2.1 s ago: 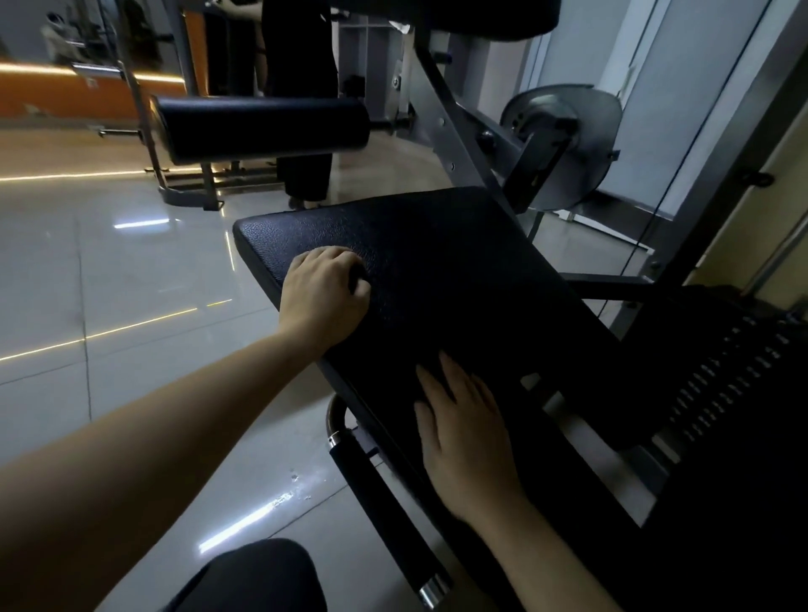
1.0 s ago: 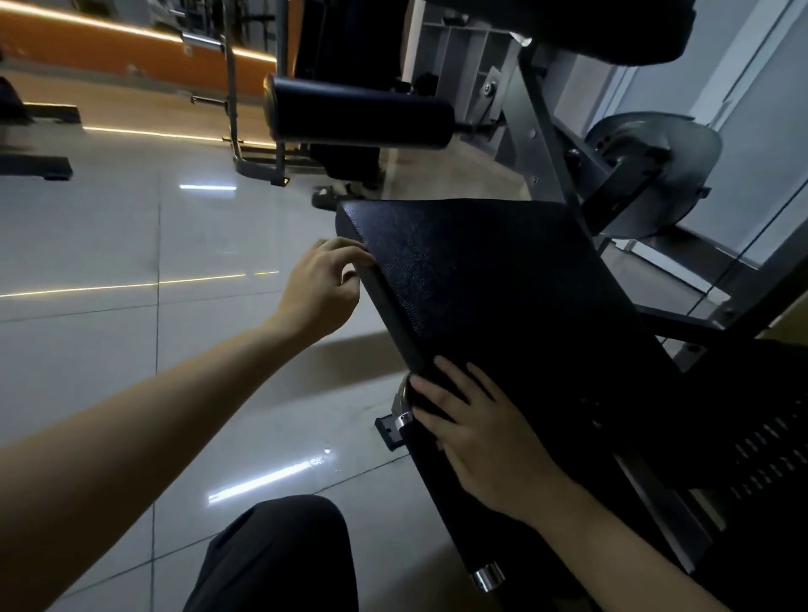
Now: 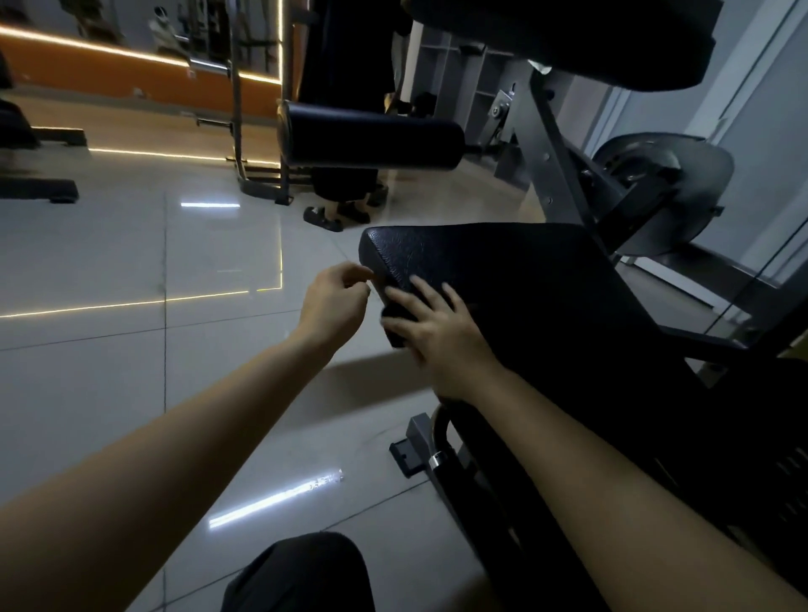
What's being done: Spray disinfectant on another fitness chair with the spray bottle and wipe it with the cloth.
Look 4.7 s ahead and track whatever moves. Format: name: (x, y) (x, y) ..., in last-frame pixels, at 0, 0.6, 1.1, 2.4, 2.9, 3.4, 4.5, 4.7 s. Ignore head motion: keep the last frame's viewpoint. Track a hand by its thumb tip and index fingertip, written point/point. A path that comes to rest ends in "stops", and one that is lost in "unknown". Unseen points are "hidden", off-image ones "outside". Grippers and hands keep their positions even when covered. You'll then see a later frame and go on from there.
dark cleaning cloth: (404, 318) (532, 479) (666, 565) (596, 340) (665, 339) (606, 358) (627, 357) (685, 352)
left hand: (358, 287)/(371, 273) (457, 305)/(466, 295) (528, 349)/(506, 325) (525, 324)/(508, 310) (525, 322)/(510, 308) (554, 309)/(540, 297) (563, 319)/(542, 303) (565, 317)/(543, 302)
right hand: (416, 346)/(386, 320) (513, 527)/(487, 492) (625, 594)/(620, 526) (592, 351)/(585, 323) (660, 343)/(660, 331) (587, 365)/(592, 346) (620, 369)/(618, 349) (671, 371)/(677, 349)

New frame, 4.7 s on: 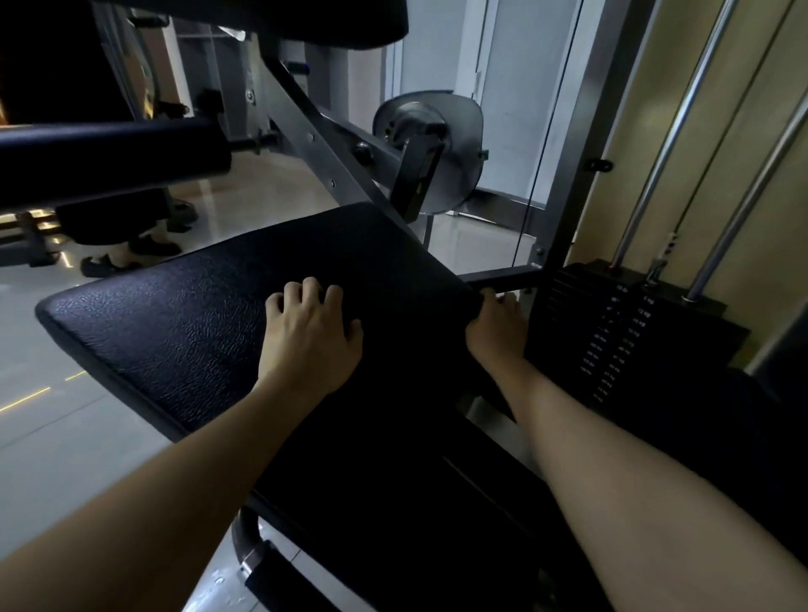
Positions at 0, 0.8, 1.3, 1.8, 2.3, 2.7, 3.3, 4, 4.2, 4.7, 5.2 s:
dark cleaning cloth: (486, 300) (495, 313) (499, 319) (532, 344) (447, 312) (573, 369) (387, 294) (480, 314) (388, 308) (434, 258) (344, 265)
right hand: (481, 324)/(480, 299) (473, 296)/(487, 311) (474, 312)/(483, 309) (526, 345)/(537, 342) (441, 323)/(437, 309) (546, 388)/(566, 377) (376, 297)/(380, 299) (468, 304)/(478, 320) (369, 307)/(382, 308) (441, 257)/(452, 260) (348, 273)/(359, 274)

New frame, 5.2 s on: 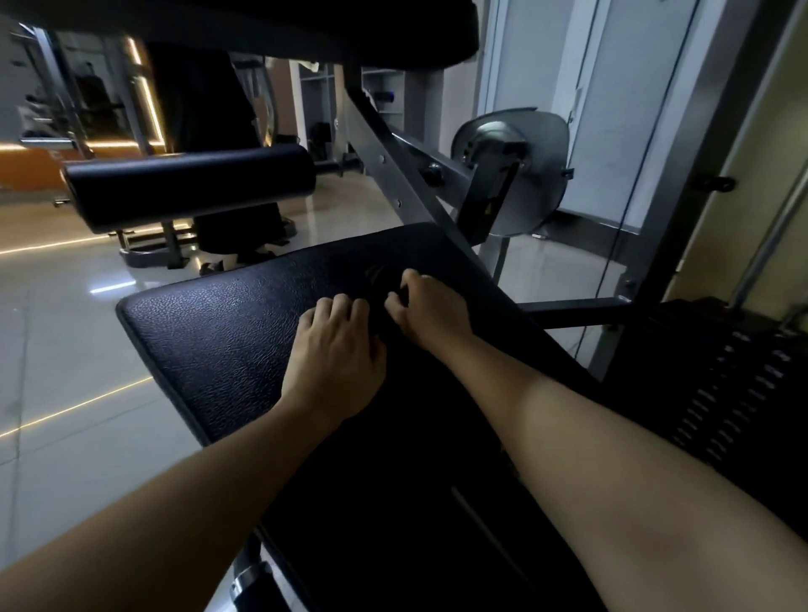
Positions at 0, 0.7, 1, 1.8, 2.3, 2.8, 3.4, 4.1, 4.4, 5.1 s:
dark cleaning cloth: (389, 284) (658, 457) (599, 403) (567, 358) (439, 379) (359, 325) (389, 235) (357, 241) (259, 301) (139, 300)
left hand: (374, 334)/(359, 326) (375, 345)/(359, 333) (378, 343)/(363, 330) (373, 326)/(362, 303) (306, 311)/(303, 312) (256, 305)/(237, 337) (266, 301)/(246, 328) (265, 299)/(248, 326) (209, 287)/(205, 320) (85, 335)/(92, 326)
right hand: (392, 292)/(404, 294) (643, 458)/(688, 470) (580, 403)/(607, 418) (572, 363)/(588, 370) (426, 389)/(435, 370) (346, 323)/(356, 319) (384, 240)/(401, 235) (366, 237)/(380, 234) (244, 318)/(259, 305) (154, 299)/(171, 292)

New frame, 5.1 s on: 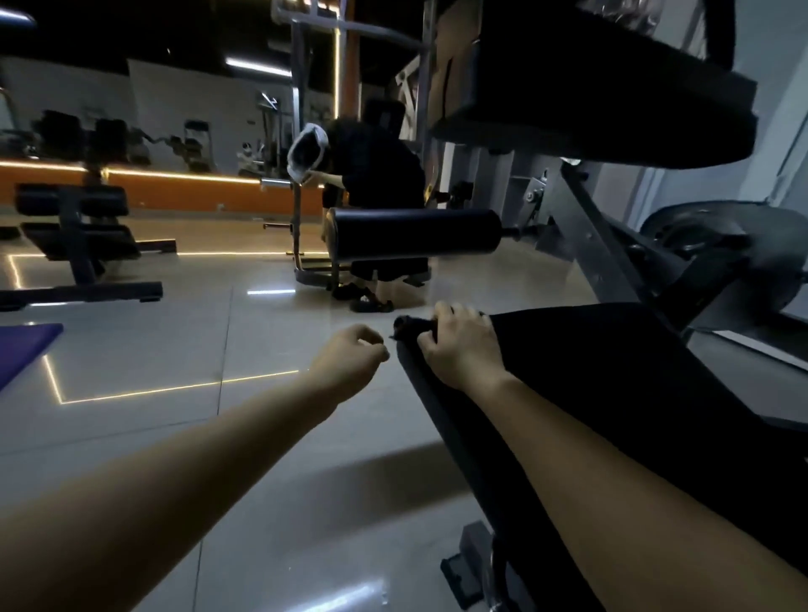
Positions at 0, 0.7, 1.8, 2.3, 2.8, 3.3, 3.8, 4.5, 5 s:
dark cleaning cloth: (417, 331) (561, 539) outside outside (505, 565) (547, 560) (541, 610) (528, 584) (462, 458)
left hand: (383, 350)/(384, 343) (468, 427)/(462, 439) (541, 520)/(515, 564) (535, 532)/(508, 565) (485, 540)/(476, 557) (594, 586)/(514, 502) outside/(542, 587) (561, 611)/(536, 554) (488, 465)/(471, 461)
right hand: (427, 332)/(440, 329) (565, 552)/(565, 535) outside outside (533, 605)/(532, 561) (570, 490)/(556, 529) (599, 499)/(606, 496) (603, 497)/(607, 496) (595, 495)/(603, 498)

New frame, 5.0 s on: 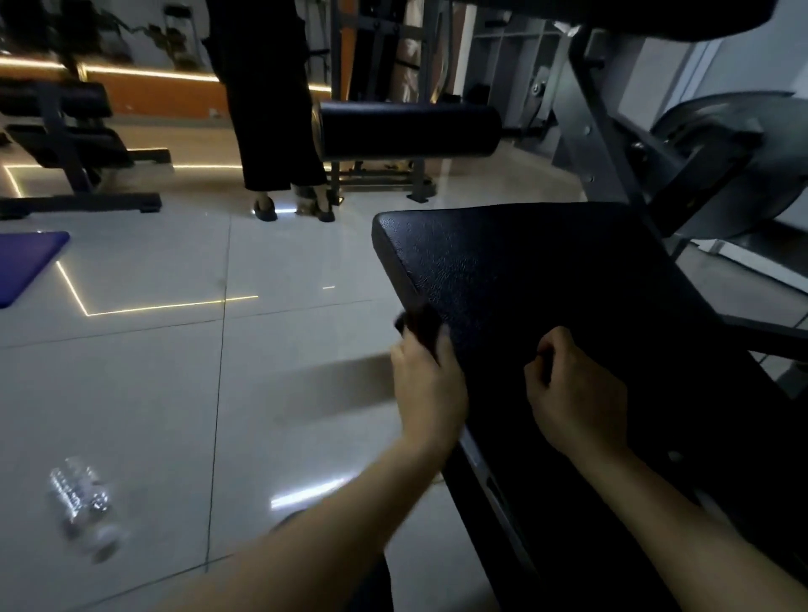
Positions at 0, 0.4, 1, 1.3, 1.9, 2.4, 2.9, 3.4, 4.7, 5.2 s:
dark cleaning cloth: (422, 328) (388, 229) (388, 274) (372, 230) (422, 310) (459, 379) (488, 486) (515, 507) hidden hidden
left hand: (443, 333)/(431, 332) (397, 233)/(379, 240) (397, 270)/(392, 284) (380, 229)/(378, 252) (449, 310)/(423, 337) (489, 394)/(452, 398) (516, 500)/(489, 490) (540, 512)/(520, 538) unknown
right hand: (533, 357)/(539, 358) (515, 310)/(520, 295) (516, 309)/(520, 297) (516, 311)/(521, 298) (562, 365)/(574, 339) (559, 365)/(572, 339) (560, 366)/(572, 338) (556, 362)/(571, 334) (510, 297)/(539, 270) (508, 297)/(529, 275)

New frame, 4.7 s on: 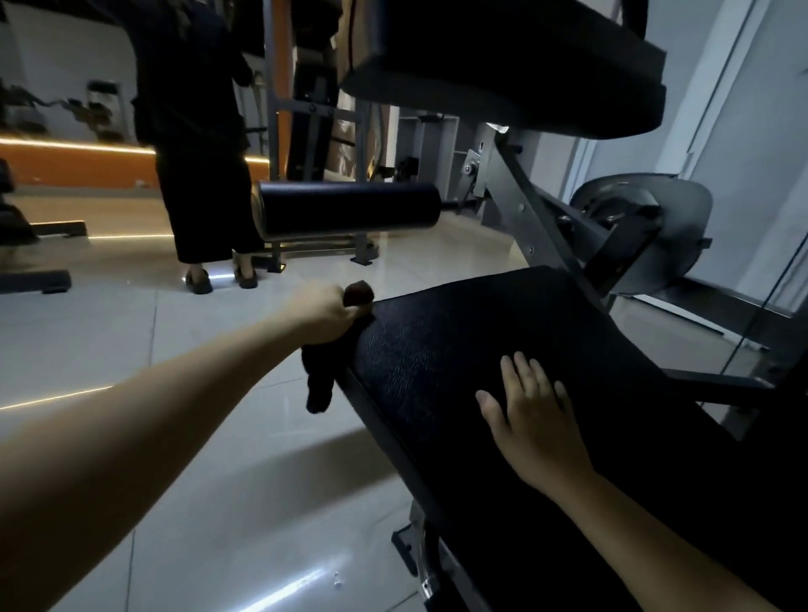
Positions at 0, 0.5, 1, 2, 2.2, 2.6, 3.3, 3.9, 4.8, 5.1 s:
dark cleaning cloth: hidden hidden (434, 279) (383, 300) (454, 278) (403, 295) (463, 275) (522, 262) (468, 274) (549, 269)
right hand: (486, 392)/(506, 353) (484, 391)/(497, 359) (484, 389)/(497, 358) (535, 340)/(551, 326) (536, 340)/(553, 325) (537, 344)/(554, 328) (584, 321)/(584, 306) (585, 331)/(586, 311) stops

